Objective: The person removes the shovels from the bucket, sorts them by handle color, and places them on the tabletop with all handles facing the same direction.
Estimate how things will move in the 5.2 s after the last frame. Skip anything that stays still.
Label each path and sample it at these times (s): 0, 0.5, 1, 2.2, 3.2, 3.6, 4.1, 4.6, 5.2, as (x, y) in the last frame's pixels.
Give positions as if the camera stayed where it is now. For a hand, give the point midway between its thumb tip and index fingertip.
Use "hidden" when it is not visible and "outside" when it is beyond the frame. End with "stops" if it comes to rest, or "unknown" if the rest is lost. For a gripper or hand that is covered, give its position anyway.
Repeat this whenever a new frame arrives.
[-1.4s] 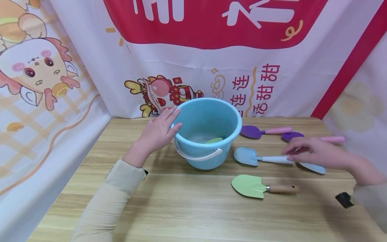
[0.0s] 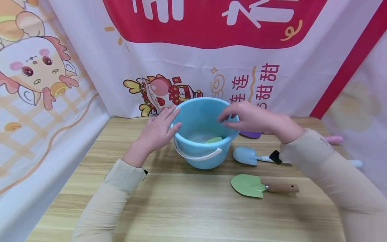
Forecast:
green shovel with wooden handle: (214, 141) (214, 141) (214, 141) hidden (206, 139) (208, 136) (208, 130) (207, 128) (207, 124)
right hand: (218, 125) (210, 131) (206, 142) (202, 150) (202, 147) (200, 136) (201, 122) (202, 114) (204, 104)

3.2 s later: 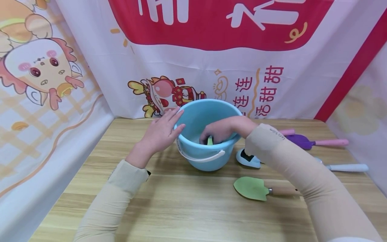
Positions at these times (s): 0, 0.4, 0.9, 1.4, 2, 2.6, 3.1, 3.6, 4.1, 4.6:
green shovel with wooden handle: (210, 141) (212, 138) (212, 132) (210, 130) (211, 125) (216, 120) (217, 113) (225, 107) (235, 103) hidden
right hand: (205, 149) (204, 137) (204, 124) (206, 115) (208, 106) (215, 97) (222, 91) (235, 83) (254, 79) unknown

